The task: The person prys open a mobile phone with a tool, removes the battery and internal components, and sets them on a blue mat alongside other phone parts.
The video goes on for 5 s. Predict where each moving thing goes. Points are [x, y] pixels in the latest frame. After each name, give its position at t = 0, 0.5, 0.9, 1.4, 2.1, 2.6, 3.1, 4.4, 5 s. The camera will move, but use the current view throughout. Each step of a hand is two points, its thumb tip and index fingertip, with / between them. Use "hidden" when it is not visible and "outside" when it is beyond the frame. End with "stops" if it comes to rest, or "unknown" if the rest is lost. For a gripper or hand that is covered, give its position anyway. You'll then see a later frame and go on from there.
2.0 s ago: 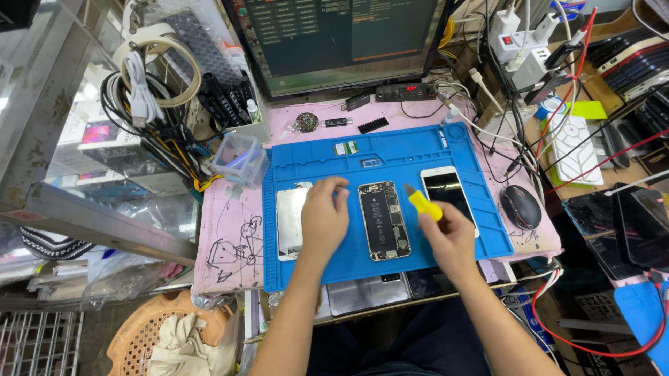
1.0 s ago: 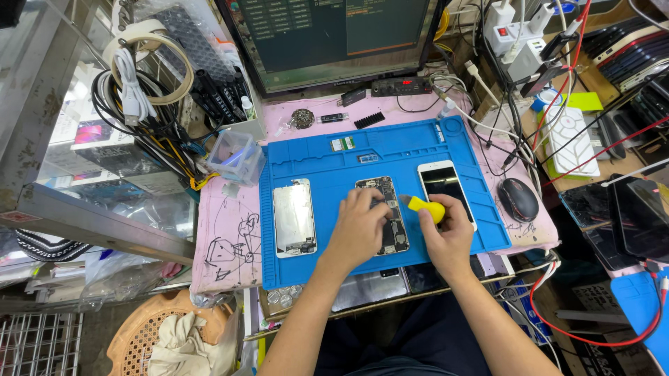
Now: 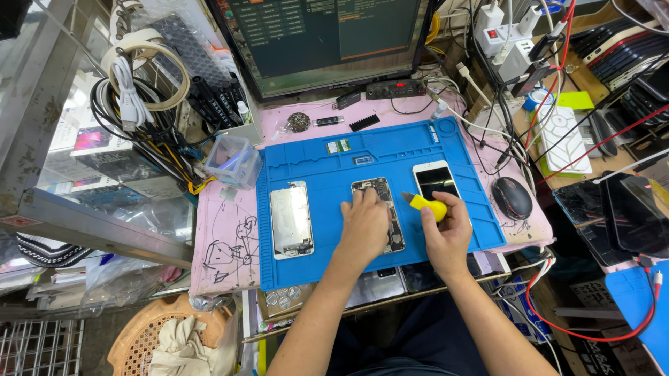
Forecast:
yellow-handled pry tool: [425, 206] [424, 206] [421, 207] [420, 208] [419, 208] [417, 208] [410, 220] [411, 233] [405, 232]
left hand: [383, 224]/[386, 221] [386, 224]/[391, 223] [388, 223]/[391, 221] [385, 226]/[386, 226] [380, 222]/[382, 218] [377, 224]/[374, 222] [388, 264]/[361, 218] [386, 259]/[362, 219] [380, 243]/[363, 214]
right hand: [425, 209]/[435, 195] [422, 210]/[432, 195] [420, 210]/[431, 195] [419, 211]/[430, 194] [417, 212]/[429, 194] [417, 212]/[426, 195] [406, 221]/[410, 204] [409, 237]/[409, 219] [407, 236]/[402, 222]

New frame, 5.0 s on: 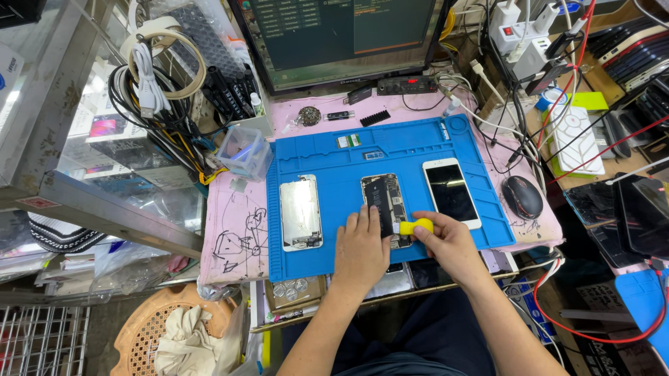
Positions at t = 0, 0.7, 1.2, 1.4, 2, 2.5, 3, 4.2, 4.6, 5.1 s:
yellow-handled pry tool: [414, 227] [422, 221] [424, 222] [423, 222] [410, 232] [281, 216] [256, 220] stops
black phone battery: [379, 209] [288, 206] [287, 211] stops
open phone housing: [387, 211] [387, 211] [387, 211] [387, 211] [387, 211] [387, 211] [387, 211] [388, 202] [391, 182] [391, 188]
left hand: [388, 236]/[372, 207] [286, 232]/[281, 204] [290, 241]/[281, 213] [291, 242]/[284, 217] [341, 254]/[335, 222] [280, 229]/[269, 214] [257, 234]/[243, 223] [376, 229]/[368, 213] [374, 216]/[370, 195] [374, 221]/[372, 201]
right hand: [416, 231]/[411, 216] [426, 226]/[425, 211] [427, 227]/[424, 212] [428, 228]/[425, 213] [412, 243]/[409, 223] [400, 252]/[415, 223] [397, 250]/[413, 227] [409, 234]/[412, 224] [415, 224]/[411, 211] [416, 229]/[412, 212]

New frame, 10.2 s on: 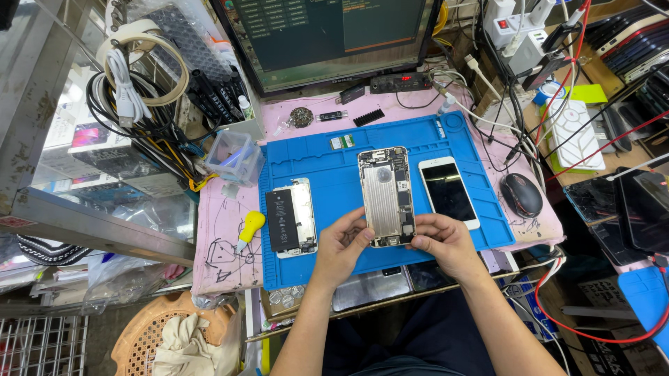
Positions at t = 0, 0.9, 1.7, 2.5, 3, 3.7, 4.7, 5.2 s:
open phone housing: [387, 196] [386, 195] [387, 195] [385, 199] [386, 199] [382, 202] [386, 219] [391, 235]
left hand: [371, 232]/[369, 208] [367, 228]/[366, 204] [365, 228]/[365, 205] [366, 226]/[366, 203] [366, 226]/[366, 204] [368, 222]/[365, 203] [370, 226]/[363, 212] [370, 231]/[368, 223]
right hand: [416, 239]/[411, 220] [416, 235]/[410, 218] [414, 236]/[410, 218] [411, 236]/[407, 217] [411, 238]/[407, 219] [405, 233]/[405, 211] [394, 244]/[404, 215] [405, 244]/[408, 221]

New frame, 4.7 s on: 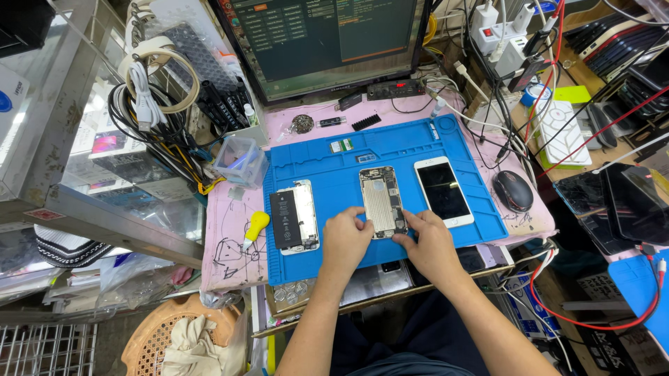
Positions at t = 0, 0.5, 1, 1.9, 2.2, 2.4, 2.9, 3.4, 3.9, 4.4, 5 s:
open phone housing: [383, 203] [387, 215] [387, 215] [387, 215] [387, 215] [387, 215] [387, 215] [387, 215] [387, 215] [379, 205] [344, 212]
left hand: [370, 222]/[363, 209] [370, 226]/[369, 218] [367, 221]/[363, 221] [360, 258]/[360, 254] [234, 273]/[232, 267] [251, 277]/[237, 263] [219, 296]/[216, 292] [211, 295]/[206, 295] [247, 263]/[244, 255] [369, 213]/[357, 203] [328, 222]/[325, 223]
right hand: [394, 239]/[403, 211] [405, 238]/[406, 215] [410, 253]/[408, 236] [480, 241]/[483, 225] [453, 223]/[452, 204] [438, 214]/[438, 196] [410, 218]/[409, 201] [408, 224]/[406, 211] [413, 220]/[409, 208] [422, 214]/[423, 201] [428, 216]/[458, 190]

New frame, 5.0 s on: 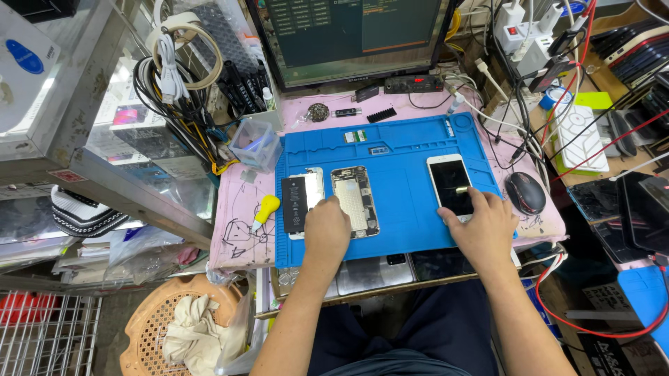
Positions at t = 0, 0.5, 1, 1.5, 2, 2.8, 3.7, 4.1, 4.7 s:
yellow-handled pry tool: [266, 211] [267, 210] [269, 209] [266, 202] [448, 242] [484, 203] hidden hidden hidden
white smartphone: [453, 188] [451, 191] [422, 201] [426, 200] stops
left hand: [339, 211]/[336, 211] [296, 203]/[286, 194] [269, 223]/[260, 213] [265, 218]/[255, 207] [417, 247]/[418, 227] [432, 293]/[437, 273] [411, 248]/[409, 227] [404, 250]/[404, 231] [414, 294]/[420, 270]
right hand: [439, 213]/[471, 190] [439, 211]/[466, 190] [410, 223]/[440, 196] [418, 224]/[442, 201] [448, 246]/[444, 234] [473, 200]/[484, 197] [535, 260]/[543, 245] [549, 277]/[557, 258] [552, 252]/[562, 226]

